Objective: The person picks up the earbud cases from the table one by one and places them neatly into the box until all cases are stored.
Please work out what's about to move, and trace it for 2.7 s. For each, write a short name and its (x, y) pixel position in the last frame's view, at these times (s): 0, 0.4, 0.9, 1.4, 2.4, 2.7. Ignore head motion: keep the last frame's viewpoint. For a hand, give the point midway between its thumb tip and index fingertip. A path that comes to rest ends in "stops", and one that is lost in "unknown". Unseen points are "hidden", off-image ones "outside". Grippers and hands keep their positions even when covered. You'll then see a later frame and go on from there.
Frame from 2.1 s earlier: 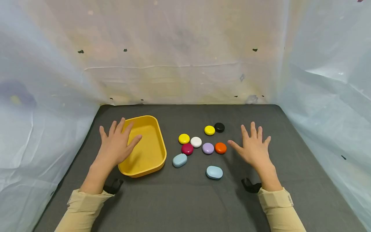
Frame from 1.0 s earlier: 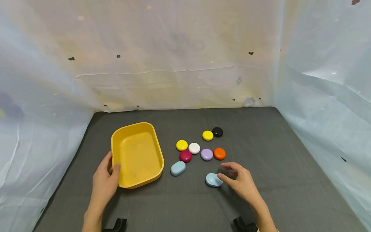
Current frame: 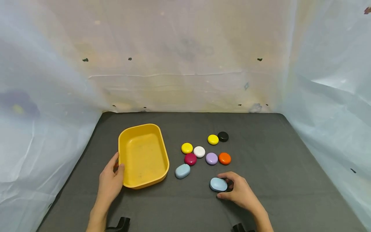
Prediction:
light blue oval earbud case: (219, 184) (219, 185) (220, 183) (219, 180) (199, 158) (193, 153)
right hand: (215, 188) (216, 187) (217, 185) (216, 182) (196, 161) (190, 156)

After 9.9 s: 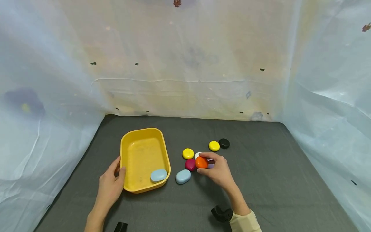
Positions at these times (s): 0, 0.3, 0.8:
orange round earbud case: (201, 163) (196, 164) (186, 163)
right hand: (196, 163) (191, 164) (179, 164)

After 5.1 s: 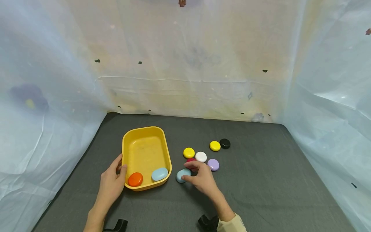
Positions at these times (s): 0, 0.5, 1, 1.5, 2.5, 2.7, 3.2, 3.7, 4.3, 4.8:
light blue oval earbud case: (184, 176) (184, 176) (183, 178) (182, 179) (186, 174) (187, 171) (186, 164) (177, 163) (161, 168) (155, 167)
right hand: (181, 172) (179, 175) (177, 179) (177, 180) (181, 176) (181, 173) (181, 165) (171, 164) (154, 169) (149, 168)

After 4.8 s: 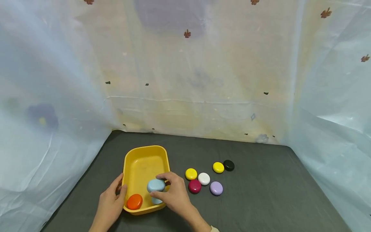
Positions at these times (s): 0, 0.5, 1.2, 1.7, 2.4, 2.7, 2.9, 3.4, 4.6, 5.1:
light blue oval earbud case: (156, 186) (137, 179) stops
right hand: (150, 187) (159, 180) (179, 174) (197, 172) (210, 176) (212, 179) (213, 180) (213, 184) (210, 186) (211, 187)

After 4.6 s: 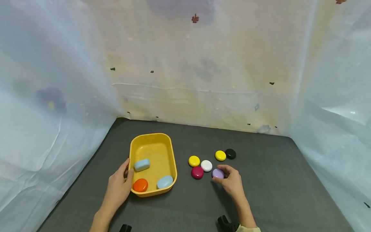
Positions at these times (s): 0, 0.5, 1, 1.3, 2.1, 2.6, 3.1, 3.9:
lavender round earbud case: (218, 174) (218, 174) (218, 175) (218, 174) (218, 172) (215, 172) (214, 171) (200, 169)
right hand: (212, 174) (213, 175) (213, 176) (213, 174) (214, 172) (211, 171) (210, 170) (195, 168)

